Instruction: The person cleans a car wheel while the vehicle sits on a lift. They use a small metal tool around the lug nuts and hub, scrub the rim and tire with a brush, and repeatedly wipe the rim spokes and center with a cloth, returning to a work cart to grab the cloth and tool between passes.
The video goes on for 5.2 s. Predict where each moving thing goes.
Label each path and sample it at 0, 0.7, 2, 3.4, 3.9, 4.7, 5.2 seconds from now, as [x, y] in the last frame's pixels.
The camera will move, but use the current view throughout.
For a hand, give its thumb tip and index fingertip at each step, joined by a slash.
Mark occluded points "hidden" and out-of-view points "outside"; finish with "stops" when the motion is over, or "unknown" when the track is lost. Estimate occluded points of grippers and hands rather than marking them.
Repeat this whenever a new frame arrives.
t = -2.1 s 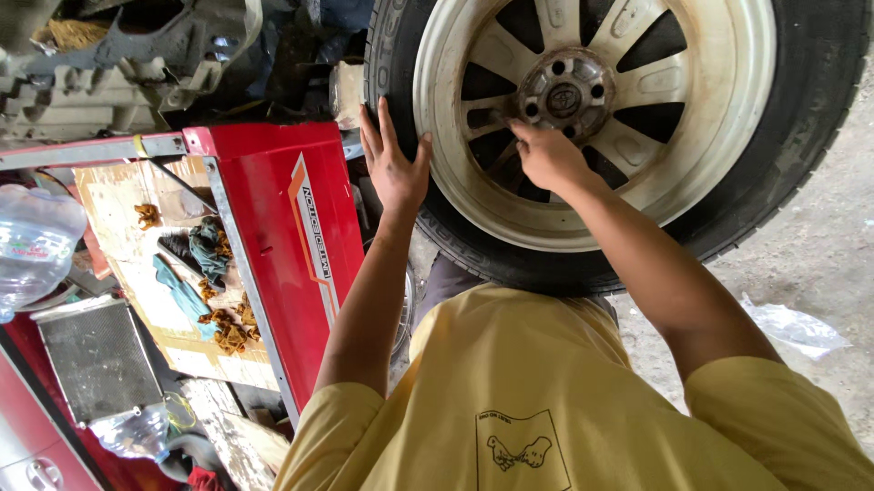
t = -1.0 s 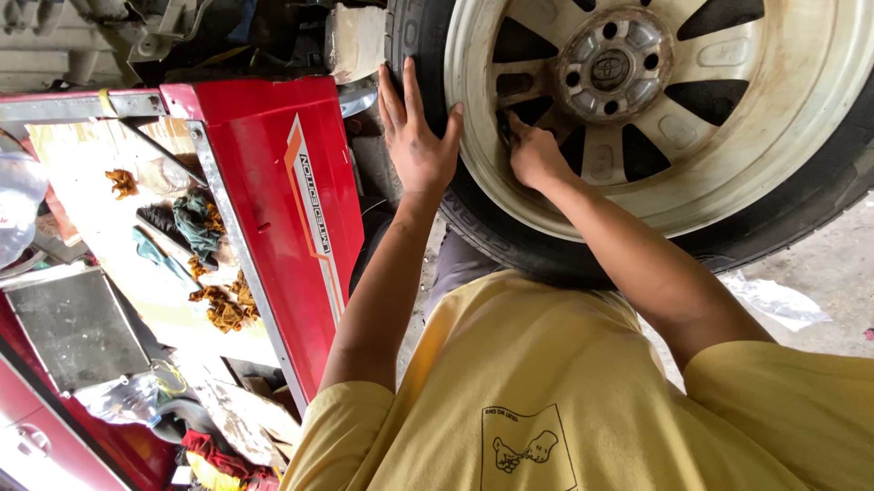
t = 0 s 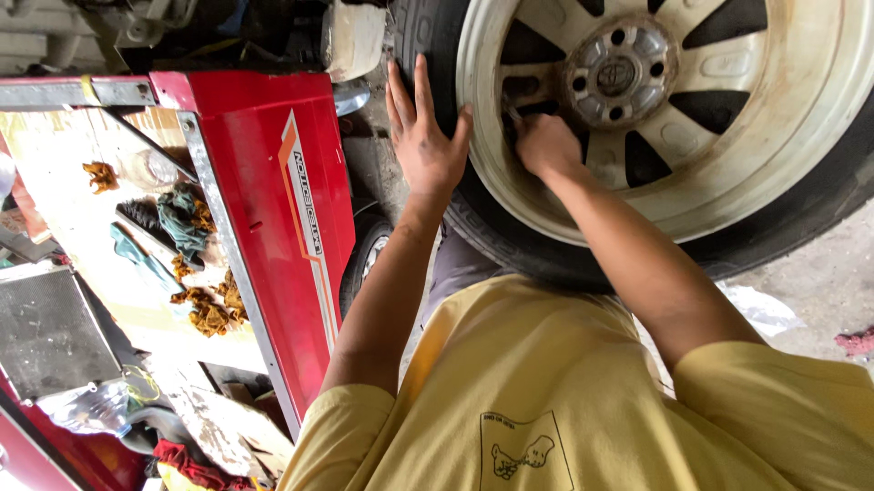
small metal wire brush: [518, 121] [528, 125] [521, 124] [535, 127] [546, 126] [569, 92] [554, 81]
right hand: [520, 121]/[523, 127] [529, 131]/[529, 133] [544, 129]/[543, 132] [535, 120]/[543, 125] [547, 115]/[555, 125] [576, 104]/[569, 73] [556, 104]/[545, 67]

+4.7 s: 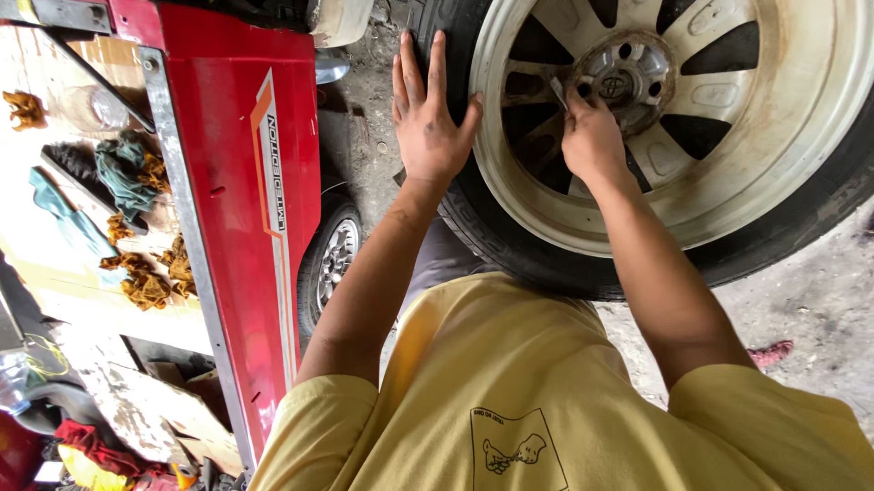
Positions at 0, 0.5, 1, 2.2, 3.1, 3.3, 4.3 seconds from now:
small metal wire brush: [563, 101] [551, 88] [525, 97] [521, 97] [557, 94] [525, 92] [525, 93]
right hand: [568, 114]/[565, 82] [549, 111]/[544, 73] [540, 123]/[532, 88] [529, 113]/[523, 84] [551, 111]/[556, 111] [555, 106]/[558, 108] [537, 109]/[543, 109]

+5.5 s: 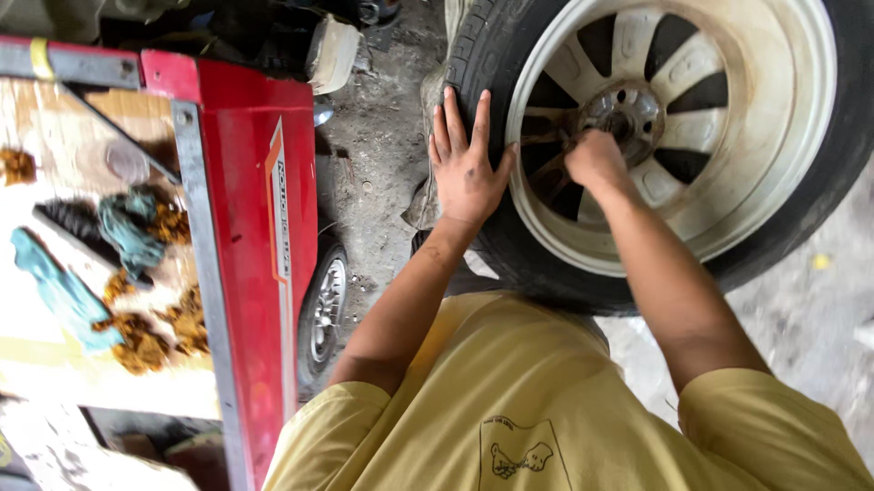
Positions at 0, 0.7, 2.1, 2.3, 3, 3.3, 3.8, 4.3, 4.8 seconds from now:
small metal wire brush: [567, 140] [534, 125] [540, 143] [555, 144] [538, 138] [540, 148] [527, 143] [550, 135] [547, 142]
left hand: [515, 150]/[483, 92] [480, 157]/[436, 127] [501, 143]/[451, 91] [500, 142]/[450, 89] [490, 140]/[443, 87] [492, 143]/[445, 90] [491, 135]/[443, 81] [488, 133]/[441, 79] [486, 137]/[440, 86]
right hand: [569, 156]/[568, 160] [537, 137]/[539, 137] [545, 154]/[548, 151] [552, 141]/[553, 142] [543, 140]/[538, 139] [538, 150]/[541, 152] [537, 143]/[542, 145] [544, 139]/[544, 136] [539, 140]/[538, 141]

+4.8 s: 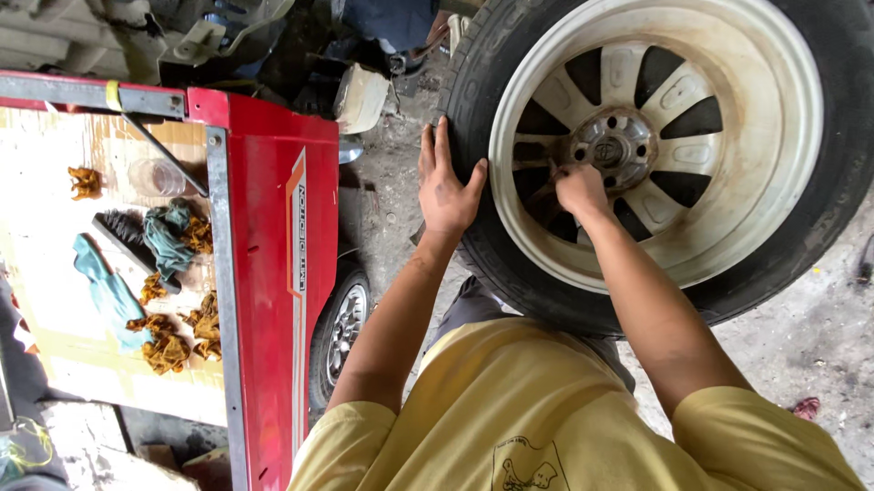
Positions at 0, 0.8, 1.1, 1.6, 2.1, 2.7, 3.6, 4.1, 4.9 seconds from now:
small metal wire brush: [553, 172] [556, 173] [552, 172] [550, 168] [524, 169] [554, 171] [525, 169] stops
right hand: [545, 169]/[545, 171] [551, 171]/[545, 173] [547, 174]/[539, 176] [542, 157]/[541, 162] [532, 160]/[535, 163] [546, 164]/[545, 169] [531, 166]/[532, 172] [535, 167]/[532, 168] [525, 158]/[527, 168]

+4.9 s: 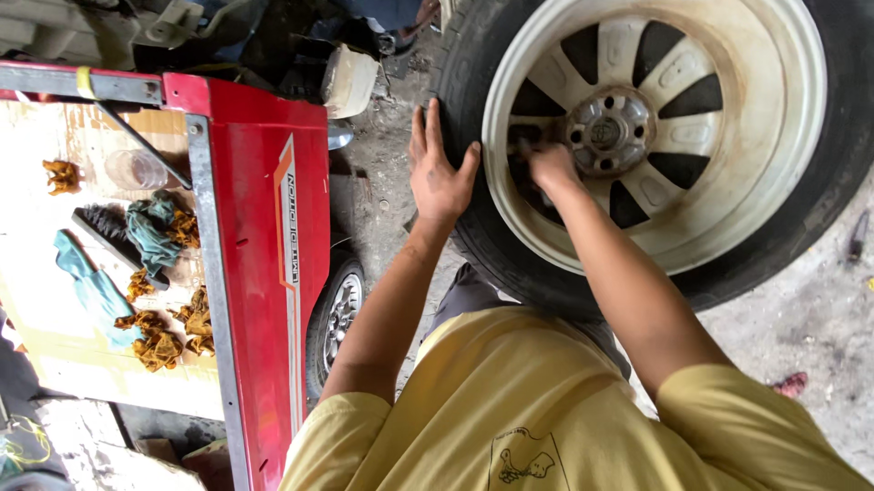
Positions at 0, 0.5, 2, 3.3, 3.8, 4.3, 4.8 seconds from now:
small metal wire brush: [527, 151] [520, 150] [545, 161] [534, 162] [524, 155] [521, 167] [520, 155]
right hand: [520, 139]/[522, 149] [527, 149]/[522, 149] [547, 154]/[541, 163] [540, 160]/[535, 167] [521, 154]/[523, 159] [515, 165]/[520, 167] [525, 152]/[523, 161]

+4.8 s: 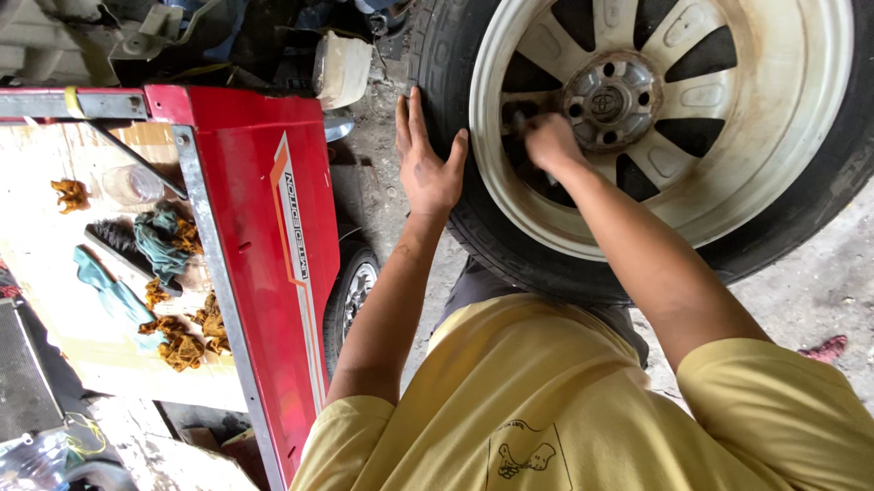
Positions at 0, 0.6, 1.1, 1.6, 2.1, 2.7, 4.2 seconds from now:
small metal wire brush: [523, 128] [552, 133] [550, 128] [532, 140] [543, 138] [541, 131] [541, 124]
right hand: [528, 124]/[527, 134] [540, 119]/[540, 137] [552, 140]/[542, 137] [544, 135]/[537, 137] [549, 140]/[544, 146] [541, 130]/[538, 135] [536, 127]/[539, 126]

